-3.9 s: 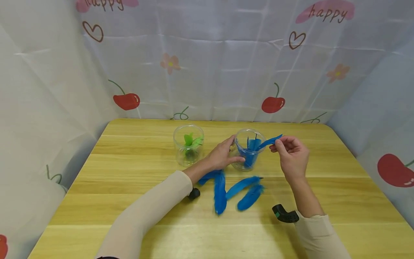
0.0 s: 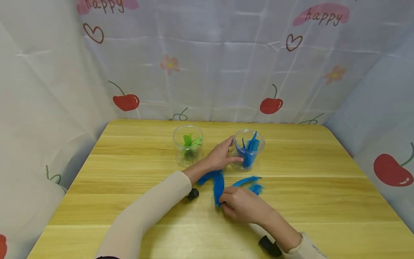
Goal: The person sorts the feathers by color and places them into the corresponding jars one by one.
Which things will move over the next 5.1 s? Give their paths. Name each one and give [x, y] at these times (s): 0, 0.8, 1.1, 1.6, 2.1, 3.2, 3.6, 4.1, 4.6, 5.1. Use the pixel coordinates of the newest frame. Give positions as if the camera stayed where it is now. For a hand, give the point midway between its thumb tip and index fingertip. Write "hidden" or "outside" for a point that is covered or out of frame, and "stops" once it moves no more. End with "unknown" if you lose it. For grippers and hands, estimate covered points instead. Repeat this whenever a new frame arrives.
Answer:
blue feather: [219, 189] [222, 183] [229, 185] [249, 161] [274, 140] [264, 140] [245, 140] stops
blue feather: [243, 182] [249, 176] [244, 178] [238, 182] stops
right hand: [223, 206] [231, 193] [239, 185] [263, 162] [289, 141] [277, 139] [274, 141] [273, 144] [251, 162] [233, 178]

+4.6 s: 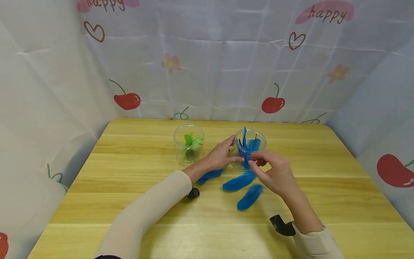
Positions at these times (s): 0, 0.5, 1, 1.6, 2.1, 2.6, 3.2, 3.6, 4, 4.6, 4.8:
blue feather: [240, 181] [240, 181] [240, 181] [238, 181] [239, 180] [242, 178] [247, 174] [252, 171] [259, 165] [271, 146] [272, 140]
right hand: [252, 162] [234, 178] [227, 190] [228, 191] [230, 190] [232, 187] [242, 176] [252, 168] [263, 159] [283, 138] [286, 131]

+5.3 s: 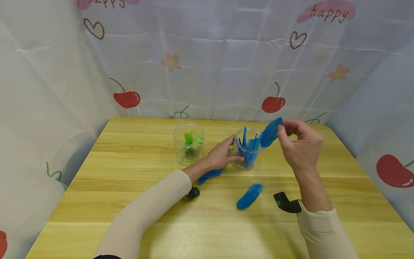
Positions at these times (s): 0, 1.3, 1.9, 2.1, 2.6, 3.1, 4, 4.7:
blue feather: [270, 133] [252, 147] stops
right hand: [283, 125] [263, 144] [264, 160] [259, 173] [247, 192] [243, 206] [242, 207] [244, 196]

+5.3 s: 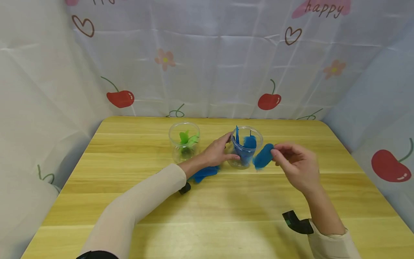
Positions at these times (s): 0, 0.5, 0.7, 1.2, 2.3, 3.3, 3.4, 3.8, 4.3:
blue feather: [263, 156] [277, 127] [270, 132] [249, 147] hidden hidden hidden hidden hidden
right hand: [274, 152] [291, 123] [282, 127] [268, 137] [231, 175] [216, 182] [216, 182] [214, 179] [213, 175]

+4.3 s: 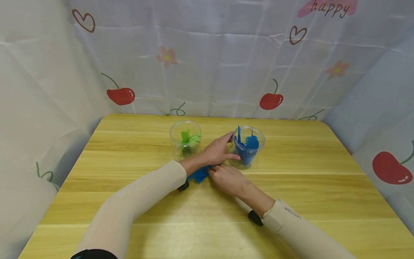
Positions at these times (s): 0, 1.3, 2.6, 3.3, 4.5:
blue feather: [203, 175] [209, 185] [228, 191] stops
blue feather: [199, 173] [200, 181] [214, 171] [213, 171] [221, 172]
right hand: [214, 175] [221, 180] [239, 177] [232, 176] [243, 173]

